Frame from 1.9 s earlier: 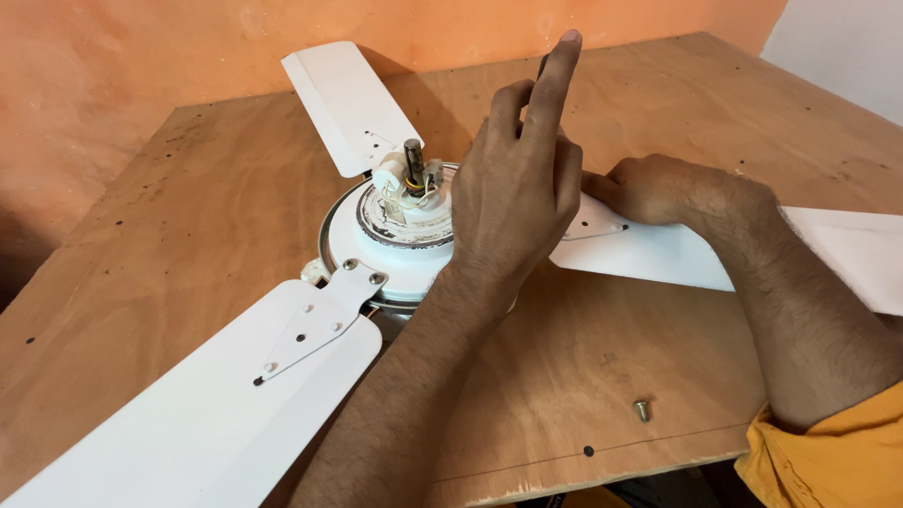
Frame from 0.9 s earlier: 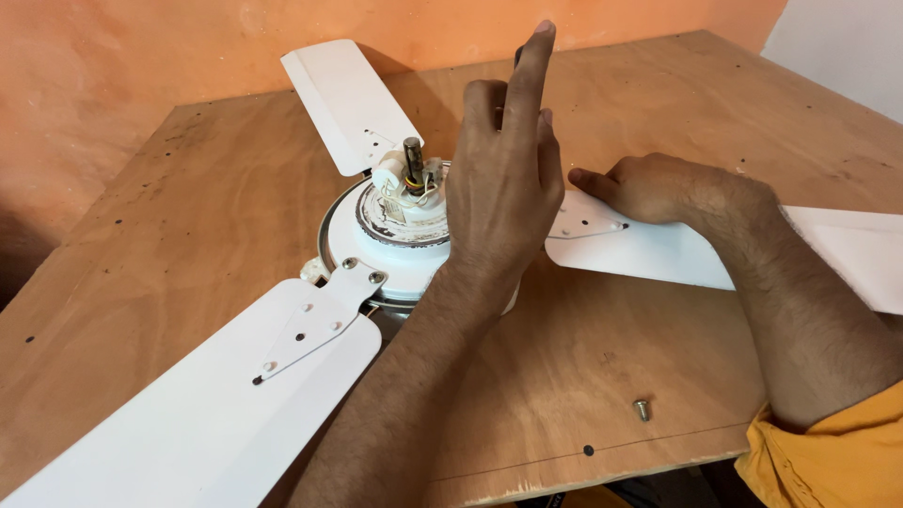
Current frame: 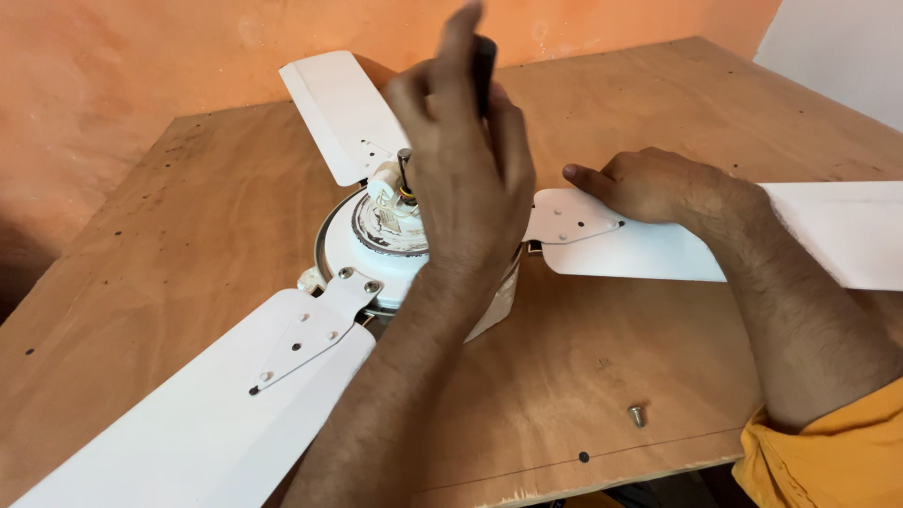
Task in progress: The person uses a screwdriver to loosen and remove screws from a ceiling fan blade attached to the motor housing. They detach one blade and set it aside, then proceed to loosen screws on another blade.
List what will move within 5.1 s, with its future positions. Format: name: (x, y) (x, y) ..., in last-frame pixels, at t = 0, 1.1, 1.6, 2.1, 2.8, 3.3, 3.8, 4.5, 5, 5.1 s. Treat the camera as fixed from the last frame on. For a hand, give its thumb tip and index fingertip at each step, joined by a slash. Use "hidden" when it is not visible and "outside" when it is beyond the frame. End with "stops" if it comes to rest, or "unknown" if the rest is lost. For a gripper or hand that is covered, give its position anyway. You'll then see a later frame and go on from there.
black-handled screwdriver: (483, 73) (586, 171) (632, 196) (647, 211) (673, 278) (627, 357) (636, 380) (635, 333) (625, 321) (615, 320)
white fan blade: (713, 237) (717, 235) (719, 234) (721, 224) (727, 223) (730, 224) (735, 224) (752, 226) (772, 221) (778, 223)
small metal screw: (636, 416) (636, 416) (636, 416) (636, 416) (636, 416) (636, 416) (645, 386) (657, 348) stops
left hand: (508, 88)/(485, 13) (535, 197)/(539, 175) (590, 193)/(592, 183) (596, 203)/(602, 183) (615, 292)/(624, 283) (619, 376)/(615, 361) (650, 412)/(627, 390) (634, 341)/(623, 320) (610, 333)/(598, 314) (599, 341)/(584, 318)
right hand: (572, 170)/(610, 206) (592, 179)/(617, 212) (631, 195)/(633, 206) (597, 165)/(617, 195) (590, 149)/(618, 176) (595, 150)/(620, 168) (595, 161)/(626, 172) (619, 167)/(654, 169) (665, 150)/(702, 158) (661, 157)/(696, 159)

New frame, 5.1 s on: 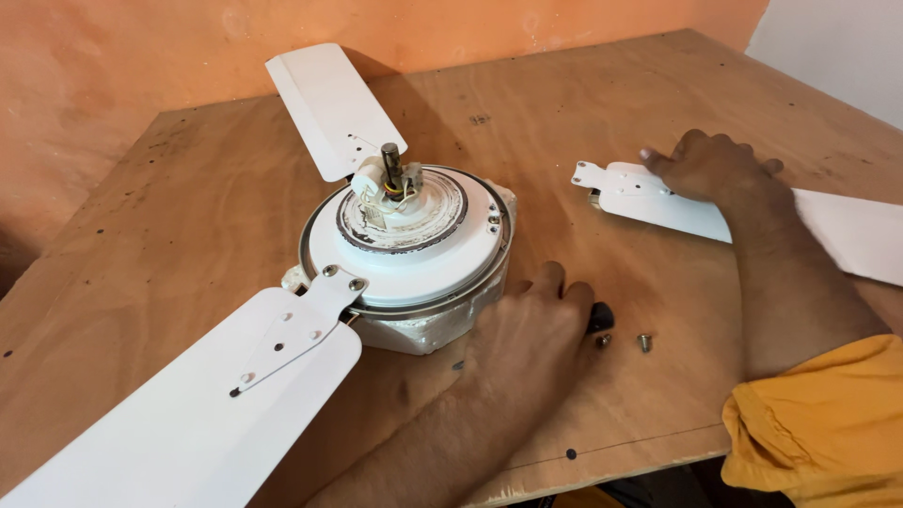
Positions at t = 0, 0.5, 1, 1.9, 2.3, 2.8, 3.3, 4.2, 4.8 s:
black-handled screwdriver: (598, 319) (611, 342) (611, 352) (608, 324) (551, 294) (537, 265) (544, 175) (518, 173) (512, 169)
white fan blade: (762, 222) (766, 216) (814, 198) (813, 219) (741, 196) stops
white foam support block: (422, 333) (422, 333) (422, 333) (422, 333) (422, 333) (422, 333) (422, 333) (422, 333) (357, 351)
small metal screw: (602, 340) hidden hidden (626, 348) (613, 352) stops
left hand: (583, 340)/(568, 318) (592, 353)/(583, 343) (602, 360)/(595, 350) (634, 338)/(606, 295) (630, 319)/(584, 187) (620, 270)/(556, 174) (540, 264)/(510, 226) (497, 280)/(511, 251) (506, 275)/(513, 203)
right hand: (647, 156)/(683, 158) (679, 234)/(667, 170) (655, 195)/(696, 141) (640, 147)/(670, 113) (578, 295)/(518, 235) (545, 301)/(485, 237) (516, 193)/(546, 190) (501, 204)/(482, 181) (505, 194)/(499, 207)

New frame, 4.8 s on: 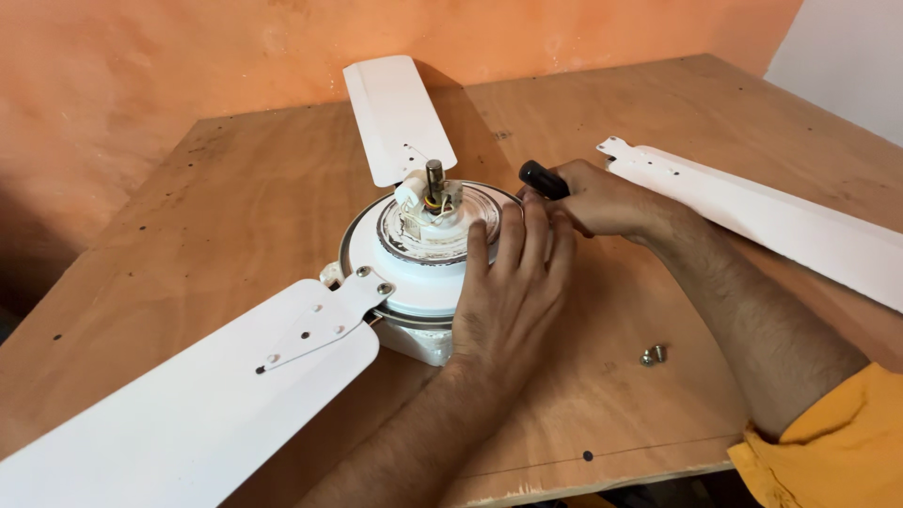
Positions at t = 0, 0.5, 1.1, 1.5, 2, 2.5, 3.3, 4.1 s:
black-handled screwdriver: (545, 181) (545, 193) (527, 244) (503, 333) (502, 357) (599, 174) (615, 184) (536, 150)
white ceiling fan motor with blades: (439, 246) (446, 249) (424, 253) (425, 260) (425, 256) (418, 262) (429, 261) (433, 257)
white foam support block: (419, 343) (394, 337) (490, 342) (452, 368) (433, 365) (493, 348) (482, 354) (447, 360)
small metal screw: hidden hidden (490, 199) (510, 226) (514, 232) (507, 240) (517, 249) (516, 239)
left hand: (540, 282)/(550, 213) (534, 294)/(535, 242) (462, 334)/(485, 292) (415, 351)/(434, 317) (391, 347)/(399, 288) (492, 381)/(486, 317) (469, 333)/(451, 296) (410, 160)/(405, 193)
right hand: (538, 205)/(530, 217) (522, 213)/(557, 231) (505, 271)/(562, 282) (534, 343)/(528, 330) (538, 349)/(516, 343) (592, 182)/(578, 165) (598, 197)/(602, 190) (542, 111)/(540, 80)

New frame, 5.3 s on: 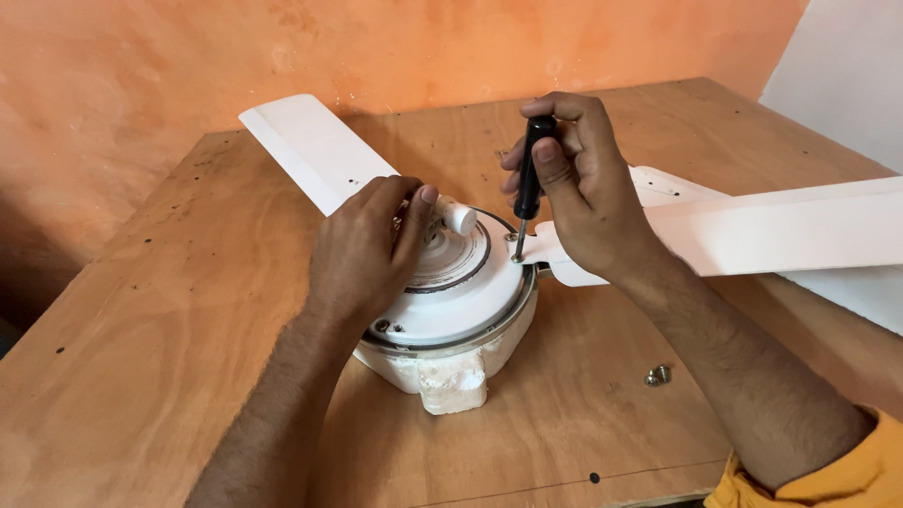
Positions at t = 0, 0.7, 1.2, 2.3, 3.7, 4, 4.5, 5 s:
right hand: (537, 140)/(527, 110) (519, 164)/(514, 120) (511, 160)/(510, 121) (548, 138)/(523, 119) (552, 133)/(535, 109) (544, 138)/(549, 98) (562, 137)/(551, 111) (549, 129)/(539, 111)

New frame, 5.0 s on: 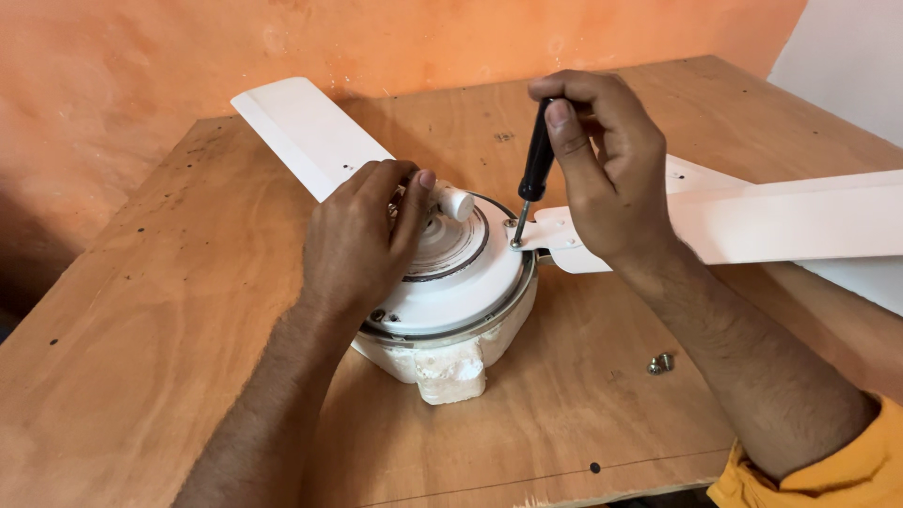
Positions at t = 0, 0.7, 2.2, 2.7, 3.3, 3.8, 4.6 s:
right hand: (548, 108)/(538, 90) (551, 111)/(548, 99) (543, 116)/(548, 99) (548, 117)/(542, 94) (545, 127)/(548, 93) (542, 115)/(547, 102) (546, 112)/(552, 102)

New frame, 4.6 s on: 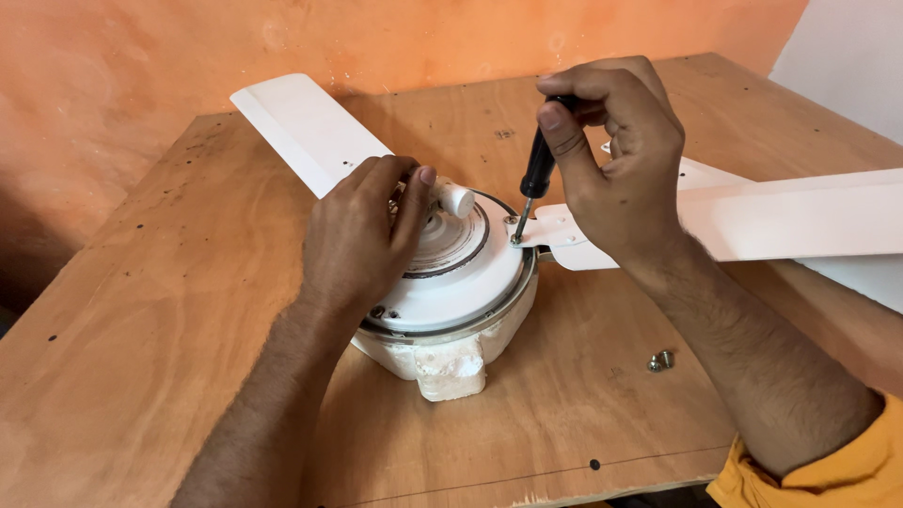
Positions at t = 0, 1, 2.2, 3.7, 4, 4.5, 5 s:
right hand: (544, 108)/(551, 98) (553, 102)/(536, 76) (543, 108)/(550, 95) (562, 101)/(549, 89) (553, 97)/(557, 89) (551, 107)/(555, 89) (556, 99)/(552, 96)

